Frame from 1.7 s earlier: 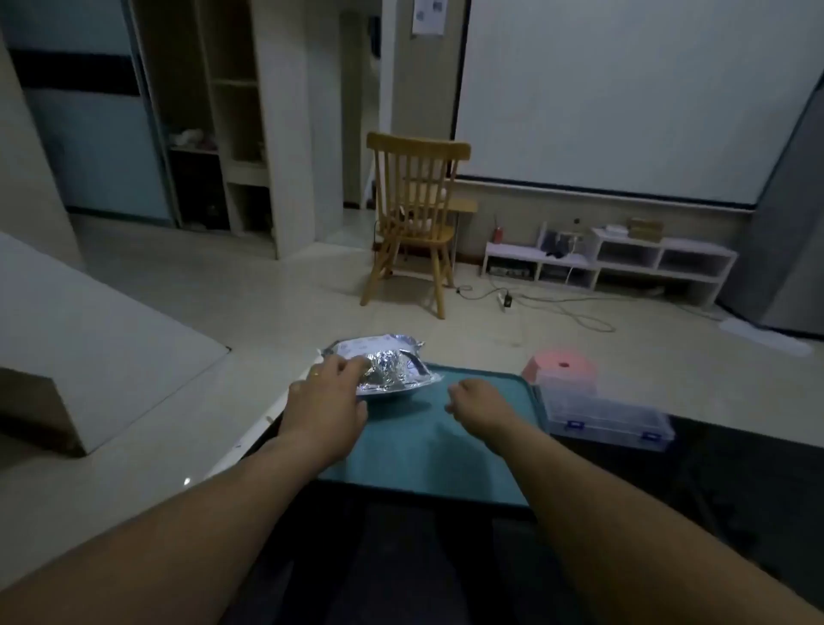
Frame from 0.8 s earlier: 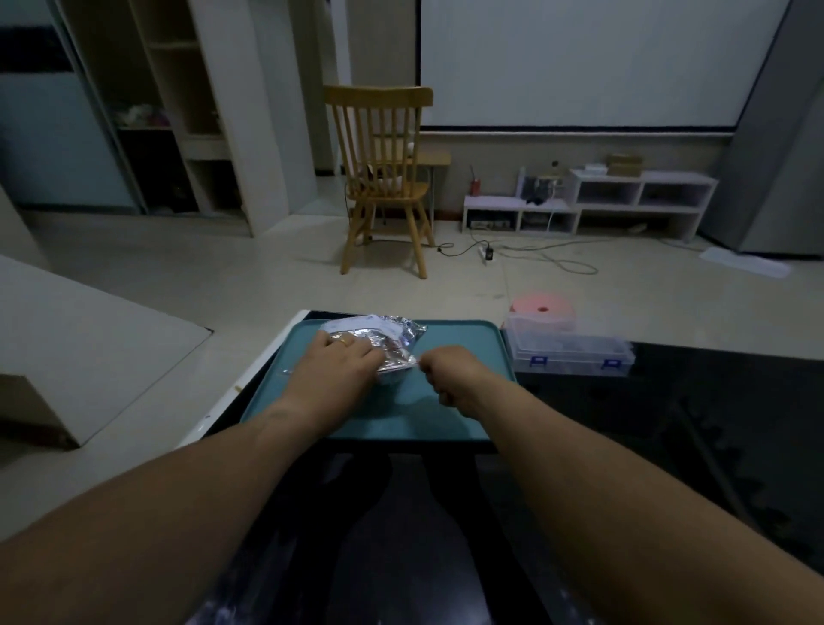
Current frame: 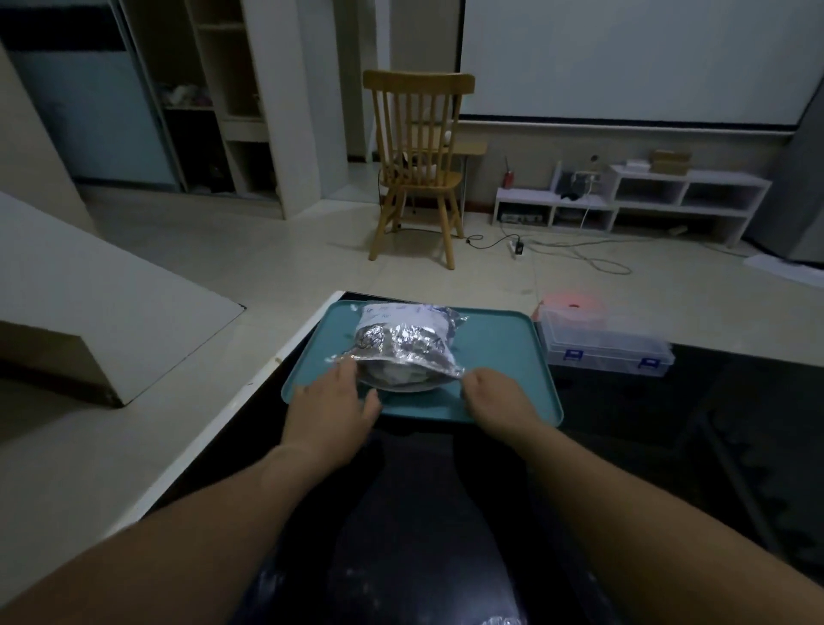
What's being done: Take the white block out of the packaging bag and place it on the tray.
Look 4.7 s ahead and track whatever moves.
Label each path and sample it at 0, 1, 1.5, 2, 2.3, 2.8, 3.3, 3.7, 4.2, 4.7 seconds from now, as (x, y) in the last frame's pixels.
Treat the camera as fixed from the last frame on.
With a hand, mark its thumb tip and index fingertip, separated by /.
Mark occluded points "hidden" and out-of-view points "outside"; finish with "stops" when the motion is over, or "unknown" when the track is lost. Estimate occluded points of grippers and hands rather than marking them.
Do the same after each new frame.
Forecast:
silver foil packaging bag: (403, 345) (445, 494) (450, 477) (432, 465) (435, 473) (419, 458) (385, 454) (389, 454) (388, 445) (387, 433)
teal tray: (422, 366) (469, 514) stops
first handful of white blocks: hidden hidden hidden (502, 488) (503, 475) (504, 455) (502, 463) (525, 468) (518, 478) (567, 487)
left hand: (372, 391)/(355, 387) (425, 439)/(417, 408) (422, 421)/(410, 472) (397, 407)/(408, 424) (404, 404)/(434, 425) (360, 408)/(371, 417) (325, 396)/(325, 425) (333, 382)/(334, 408) (350, 358)/(344, 389) (330, 345)/(325, 376)
right hand: (472, 378)/(471, 399) (504, 514)/(514, 509) (495, 475)/(484, 469) (455, 457)/(454, 412) (427, 450)/(418, 432) (460, 454)/(460, 420) (497, 460)/(488, 416) (516, 456)/(536, 404) (490, 471)/(505, 410) (455, 448)/(448, 412)

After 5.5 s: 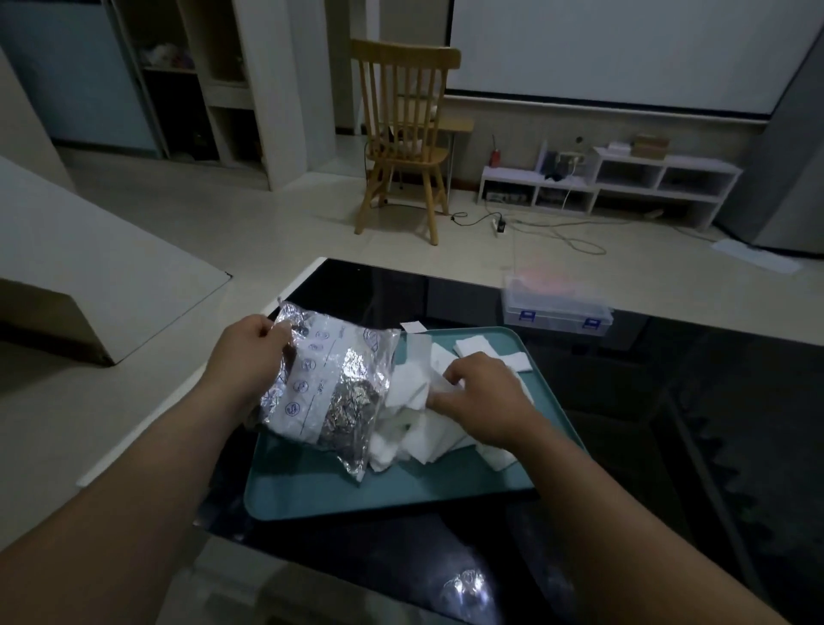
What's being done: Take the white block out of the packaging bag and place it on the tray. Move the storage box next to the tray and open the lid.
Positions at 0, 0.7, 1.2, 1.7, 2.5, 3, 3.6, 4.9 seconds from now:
silver foil packaging bag: (326, 384) (289, 379) stops
teal tray: (409, 425) (409, 425) (409, 425) (416, 415) (369, 433) stops
clear plastic storage box: (556, 308) (556, 308) (556, 308) (556, 308) (556, 308) (559, 307) (649, 445) (646, 456)
second handful of white blocks: (418, 406) (417, 413) (417, 413) (444, 397) (363, 410) stops
left hand: (286, 319)/(286, 343) (417, 321)/(411, 304) (427, 313)/(429, 318) (476, 410)/(467, 365) (502, 357)/(489, 318) (540, 315)/(524, 298) (608, 468)/(590, 446) (656, 392)/(563, 372)
right hand: (423, 394)/(446, 396) (484, 335)/(472, 326) (489, 340)/(474, 342) (559, 418)/(541, 415) (541, 373)/(542, 367) (605, 314)/(603, 304) (742, 489)/(730, 451) (689, 487)/(737, 444)

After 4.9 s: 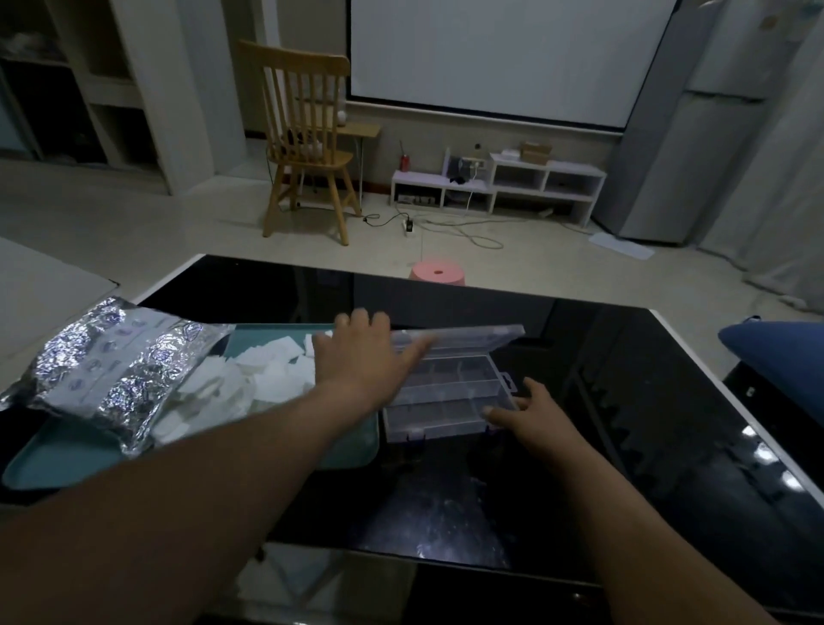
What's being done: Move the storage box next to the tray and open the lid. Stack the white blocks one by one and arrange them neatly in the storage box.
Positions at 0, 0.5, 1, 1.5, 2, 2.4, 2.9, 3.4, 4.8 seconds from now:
clear plastic storage box: (447, 390) (425, 366) stops
first handful of white blocks: (277, 371) (277, 371) (212, 376) (192, 349) (176, 353) stops
small stack of white blocks: hidden hidden hidden hidden hidden hidden (318, 360) (262, 342) (261, 370)
left hand: (432, 332)/(380, 329) (335, 288)/(328, 271) (277, 407)/(283, 369) (275, 390)/(290, 345) (268, 387)/(282, 337) (266, 359)/(272, 321) (273, 347)/(274, 315) (270, 309)/(289, 307) (281, 337)/(284, 339)
right hand: (481, 412)/(527, 377) (451, 352)/(459, 345) (289, 409)/(293, 345) (311, 378)/(316, 337) (327, 372)/(326, 375) (347, 345)/(333, 343) (309, 366)/(321, 364) (253, 348)/(270, 316) (344, 363)/(354, 385)

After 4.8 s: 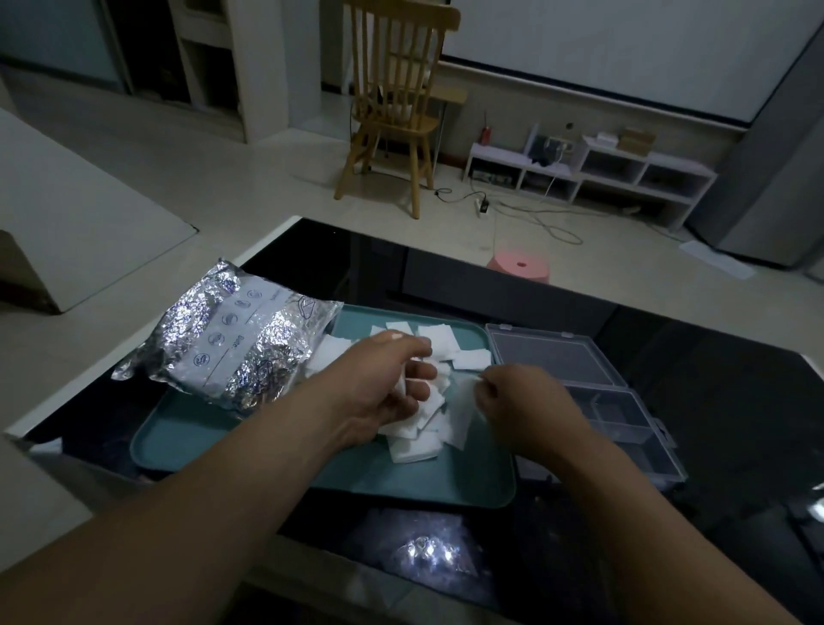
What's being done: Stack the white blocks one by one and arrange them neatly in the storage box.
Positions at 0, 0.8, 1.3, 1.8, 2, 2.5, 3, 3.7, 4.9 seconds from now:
small stack of white blocks: (403, 380) (431, 371) (433, 368) (432, 369) (431, 371) (433, 376) (425, 382) (455, 374) (537, 382)
left hand: (430, 345)/(431, 347) (451, 345)/(477, 349) (447, 334)/(463, 345) (440, 314)/(478, 350) (444, 321)/(477, 346) (454, 336)/(471, 340) (434, 326)/(463, 358) (456, 339)/(477, 351) (526, 400)/(523, 402)
right hand: (484, 382)/(495, 409) (430, 390)/(446, 369) (462, 353)/(463, 352) (463, 348)/(453, 359) (460, 350)/(448, 361) (455, 354)/(458, 361) (425, 413)/(441, 385) (473, 351)/(471, 377) (540, 380)/(551, 372)

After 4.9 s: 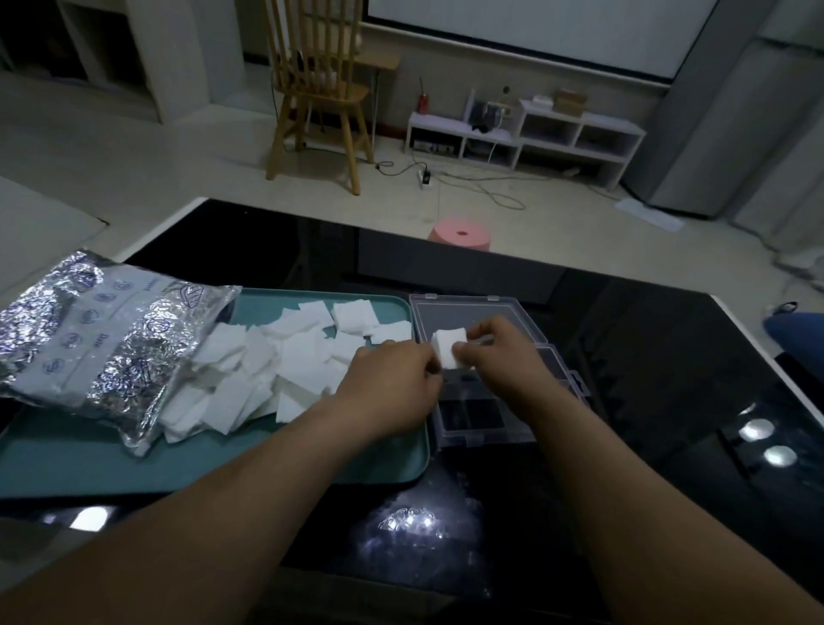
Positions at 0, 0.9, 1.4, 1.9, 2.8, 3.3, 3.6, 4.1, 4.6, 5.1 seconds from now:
small stack of white blocks: (449, 348) (438, 365) hidden hidden hidden hidden hidden hidden hidden hidden
flat white block: (391, 332) (391, 332) (391, 332) (377, 339) (262, 306) (263, 312) (283, 305) (320, 292) (326, 337) (243, 313)
left hand: (436, 368)/(436, 369) (450, 386)/(441, 368) (269, 267)/(288, 260) (296, 269)/(311, 265) (262, 280)/(276, 251) (265, 269)/(275, 268) (274, 277)/(282, 275) (348, 273)/(357, 283) (328, 281)/(380, 305) (260, 281)/(267, 271)
right hand: (454, 345)/(465, 336) (442, 366)/(448, 368) (410, 329)/(405, 318) (385, 341)/(389, 334) (387, 322)/(382, 319) (340, 323)/(367, 303) (353, 315)/(368, 331) (344, 305)/(341, 318) (309, 367)/(339, 336) (356, 362)/(360, 355)

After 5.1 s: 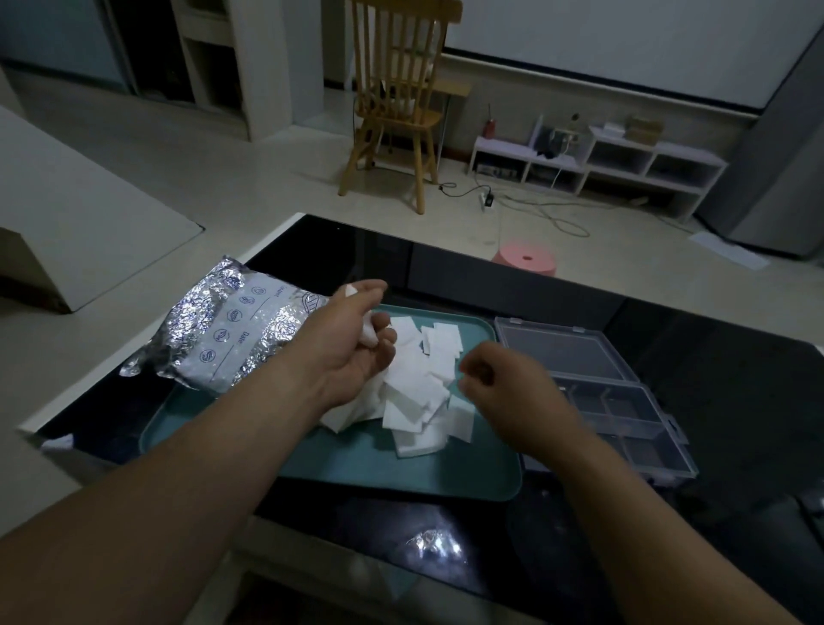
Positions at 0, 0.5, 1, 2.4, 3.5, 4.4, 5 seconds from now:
flat white block: (364, 325) (360, 330) (365, 331) (384, 335) (411, 357) (474, 385) (492, 385)
left hand: (382, 297)/(387, 289) (384, 299)/(386, 301) (386, 301)/(390, 303) (395, 286)/(412, 304) (430, 301)/(436, 323) (476, 321)/(507, 372) (492, 332)/(536, 357)
right hand: (458, 379)/(462, 373) (422, 365)/(430, 386) (448, 343)/(454, 364) (461, 342)/(463, 337) (461, 334)/(452, 347) (448, 419)/(479, 383) (473, 419)/(509, 381)

